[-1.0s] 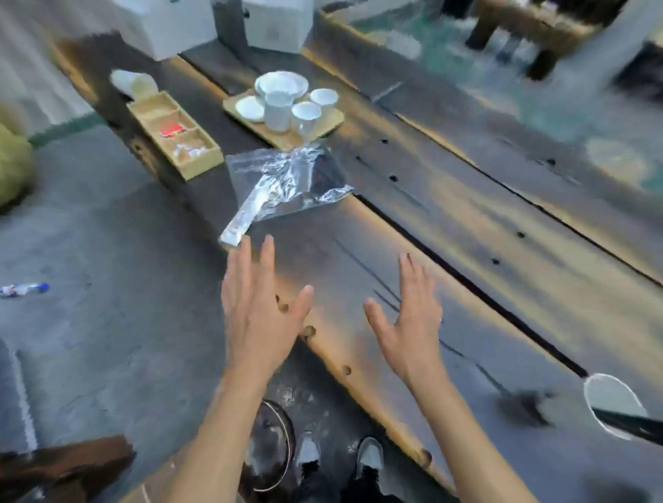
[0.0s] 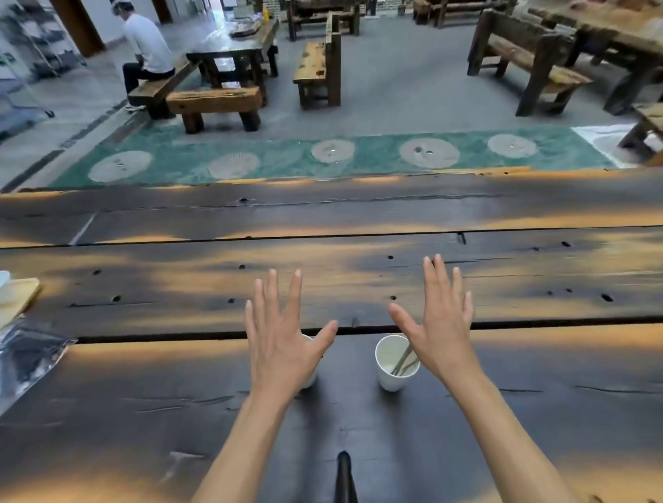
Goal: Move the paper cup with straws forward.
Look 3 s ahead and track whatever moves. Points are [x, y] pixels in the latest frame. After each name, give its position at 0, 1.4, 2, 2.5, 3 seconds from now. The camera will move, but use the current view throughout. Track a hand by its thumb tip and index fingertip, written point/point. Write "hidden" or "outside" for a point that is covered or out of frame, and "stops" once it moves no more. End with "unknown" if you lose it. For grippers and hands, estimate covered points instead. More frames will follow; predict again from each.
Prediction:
paper cup with black straws: [307, 365] [297, 350] [299, 261] [301, 213] [307, 210]
paper cup with wrapped straws: [396, 363] [399, 340] [382, 246] [369, 199] [366, 200]
left hand: [332, 322]/[293, 271] [319, 358]/[296, 336] [317, 264]/[294, 248] [315, 214]/[296, 202] [319, 213]/[302, 200]
right hand: [388, 305]/[427, 257] [379, 356]/[403, 335] [368, 262]/[387, 247] [359, 210]/[377, 199] [357, 211]/[374, 200]

